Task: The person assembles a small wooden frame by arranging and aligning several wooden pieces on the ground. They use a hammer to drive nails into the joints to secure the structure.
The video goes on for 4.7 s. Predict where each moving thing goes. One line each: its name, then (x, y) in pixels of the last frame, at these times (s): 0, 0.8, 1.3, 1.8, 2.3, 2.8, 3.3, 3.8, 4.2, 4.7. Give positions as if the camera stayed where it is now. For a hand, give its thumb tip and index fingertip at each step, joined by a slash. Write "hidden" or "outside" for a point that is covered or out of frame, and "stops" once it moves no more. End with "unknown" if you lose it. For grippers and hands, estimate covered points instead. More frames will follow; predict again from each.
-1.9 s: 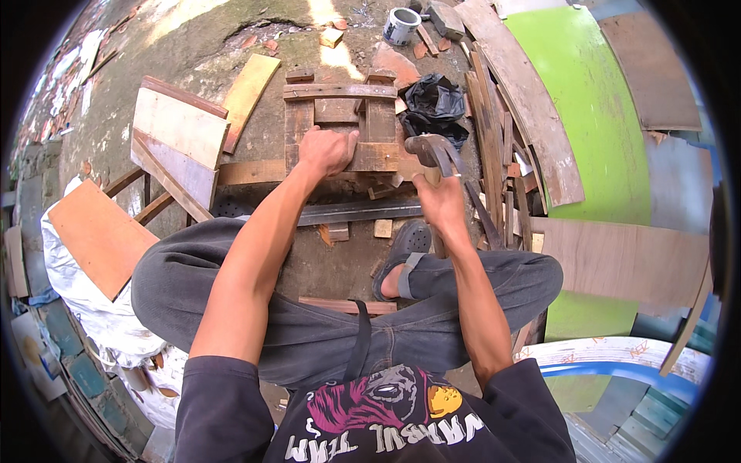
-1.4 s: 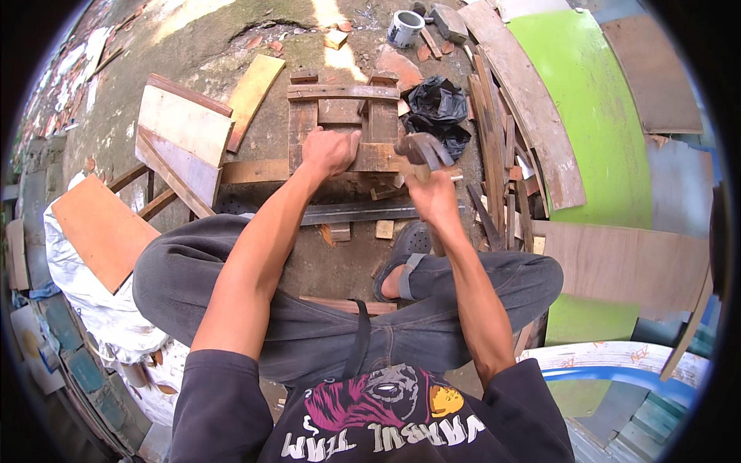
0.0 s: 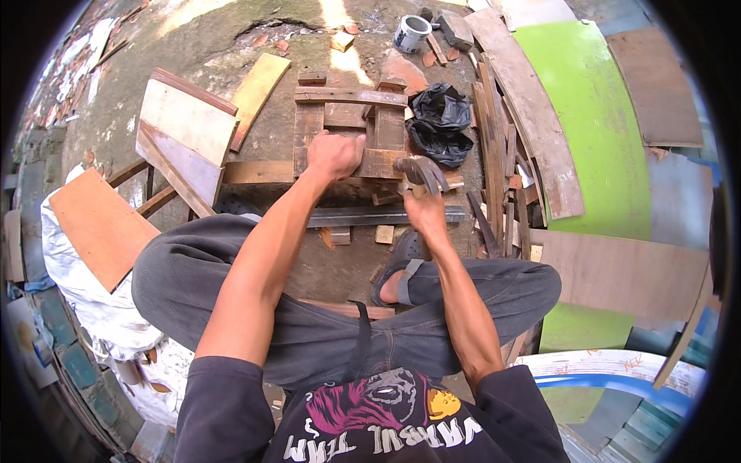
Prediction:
claw hammer with wooden handle: (420, 183) (507, 190) (481, 177) (457, 179) (440, 176) (450, 193) (416, 228) (422, 240) stops
left hand: (365, 140)/(347, 160) (357, 143)/(339, 163) (356, 139)/(338, 160) (358, 139)/(340, 159) (357, 137)/(337, 157) (365, 148)/(342, 146) (382, 166)/(352, 147) (375, 153)/(346, 158) stops
right hand: (410, 187)/(413, 189) (456, 158)/(453, 178) (427, 172)/(428, 169) (413, 172)/(413, 168) (412, 179)/(414, 176) (430, 204)/(435, 205) (412, 238)/(415, 233) (435, 162)/(435, 160) (420, 142)/(422, 141) (438, 141)/(433, 141)

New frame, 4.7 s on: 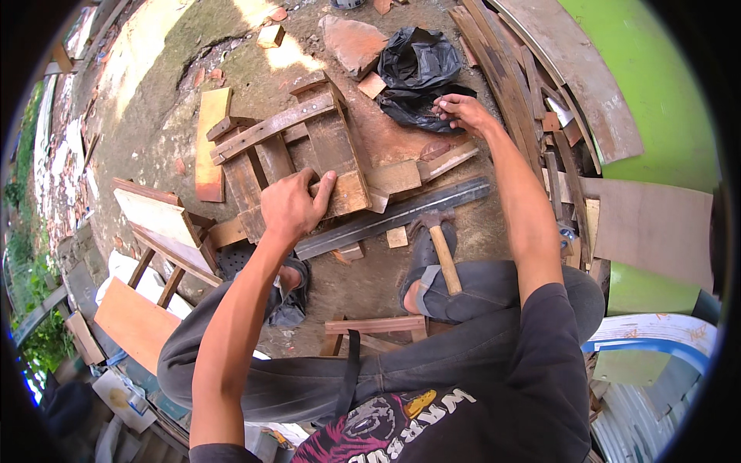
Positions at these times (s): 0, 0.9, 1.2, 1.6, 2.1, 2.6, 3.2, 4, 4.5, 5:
small wooden frame: (289, 156) (293, 149) (303, 139) (308, 135) (316, 130) (314, 134) (311, 128) (311, 127) (313, 129) (306, 134)
small metal nails: (441, 109) (409, 133) hidden hidden hidden hidden (275, 194) (273, 201) hidden hidden
left hand: (332, 174)/(311, 189) (307, 158)/(305, 151) (249, 191)/(244, 170) (273, 229)/(249, 190) (278, 223)/(256, 186) (263, 201)/(266, 201) (267, 195)/(268, 197) (270, 197)/(271, 200) (255, 204)/(279, 194) (247, 208)/(275, 196)
right hand: (440, 102)/(434, 103) (417, 137)/(413, 123) (428, 167)/(422, 164) (371, 190)/(380, 160) (382, 185)/(384, 159) (386, 164)/(385, 151) (276, 195)/(278, 187) (272, 195)/(274, 189) (415, 144)/(406, 138) (379, 198)/(394, 174)

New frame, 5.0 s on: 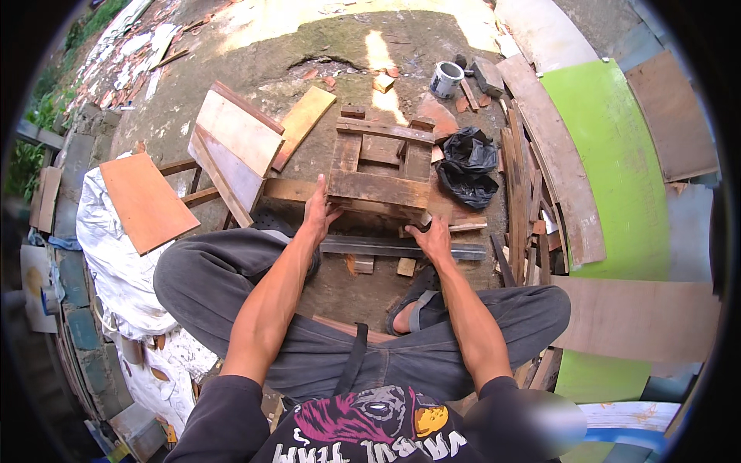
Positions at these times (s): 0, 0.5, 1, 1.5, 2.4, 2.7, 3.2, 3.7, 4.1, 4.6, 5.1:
short wooden block: (418, 218) (413, 218) (408, 220) (366, 224) (350, 211) stops
left hand: (323, 177)/(336, 187) (336, 174)/(339, 186) (340, 174)/(342, 187) (342, 171)/(345, 184) (340, 176)/(337, 186) (344, 179)/(339, 183) (338, 176)/(337, 184) (322, 186)/(322, 198) (326, 184)/(326, 189) (326, 184)/(329, 191) (322, 185)/(320, 201)
right hand: (414, 226)/(430, 215) (408, 226)/(423, 222) (401, 230)/(414, 228) (374, 242)/(383, 230) (342, 212)/(357, 202) (344, 214)/(361, 201) (349, 222)/(366, 204) (436, 224)/(452, 208) (445, 228)/(454, 206) (446, 225)/(454, 201) (444, 224)/(457, 212)

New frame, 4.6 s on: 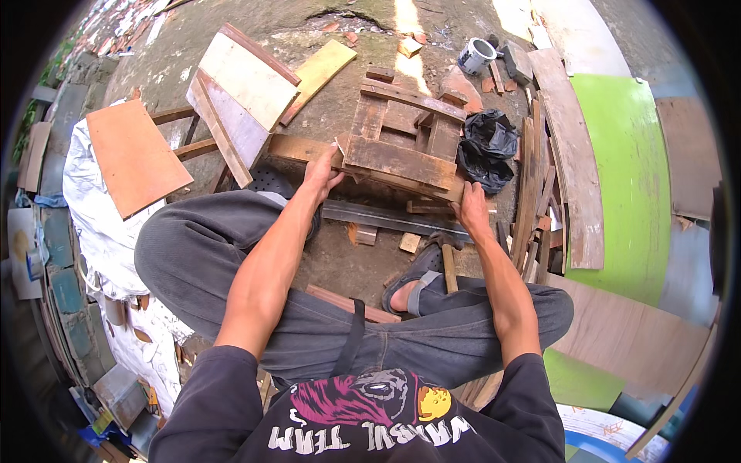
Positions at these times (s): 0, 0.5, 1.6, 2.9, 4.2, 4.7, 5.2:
left hand: (334, 145)/(335, 152) (330, 145)/(323, 162) (351, 146)/(348, 148) (350, 146)/(349, 151) (354, 156)/(350, 153) (352, 151)/(345, 148) (353, 149)/(348, 144)
right hand: (454, 204)/(467, 181) (453, 203)/(467, 193) (373, 138)/(373, 133) (375, 143)/(377, 141) (373, 152)/(374, 147) (371, 148)/(372, 143) (371, 148)/(370, 140)

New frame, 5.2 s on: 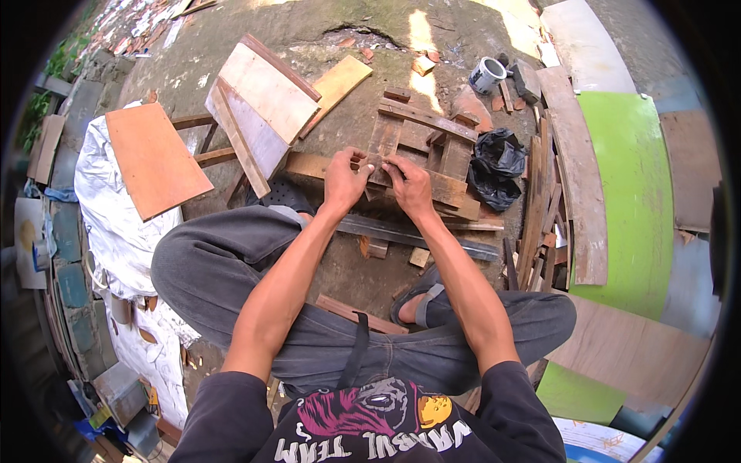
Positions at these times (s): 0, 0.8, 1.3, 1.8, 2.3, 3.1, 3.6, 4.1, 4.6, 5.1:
claw hammer with wooden handle: hidden (458, 275) (450, 274) (453, 262) (425, 180) (424, 161) (429, 166) (417, 170) (412, 175) (414, 177)
left hand: (370, 165)/(365, 160) (374, 164)/(373, 156) (374, 163)/(372, 157) (380, 161)/(378, 154) (380, 164)/(380, 158) (377, 169)/(380, 161) (377, 169)/(378, 163) (370, 162)/(369, 151) (372, 171)/(364, 169) (367, 171)/(365, 172)
right hand: (388, 165)/(387, 158) (418, 184)/(416, 171) (438, 261)/(451, 258) (448, 273)/(458, 272) (416, 194)/(423, 185) (403, 164)/(416, 158) (405, 170)/(413, 169) (402, 179)/(413, 177) (401, 184)/(412, 185) (403, 185)/(413, 185)

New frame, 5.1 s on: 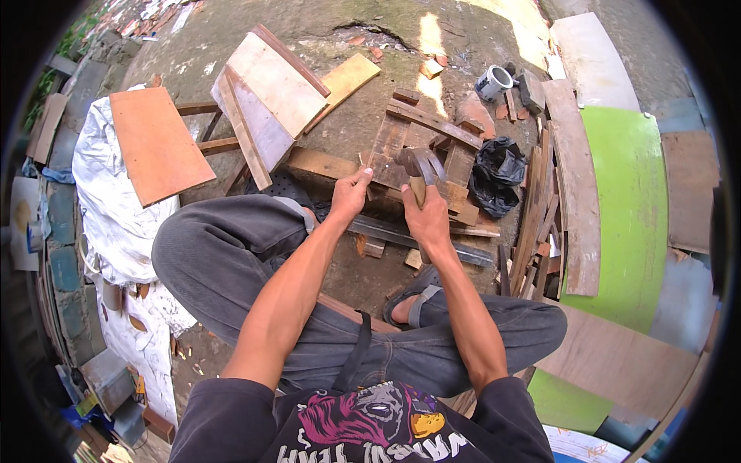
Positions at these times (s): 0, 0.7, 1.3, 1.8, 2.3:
claw hammer with wooden handle: (419, 179) (444, 165) (438, 187) (409, 190) (402, 189)
right hand: (407, 187)/(416, 187) (413, 174)/(422, 171) (410, 185)/(416, 187) (399, 194)/(404, 197) (399, 193)/(405, 195)

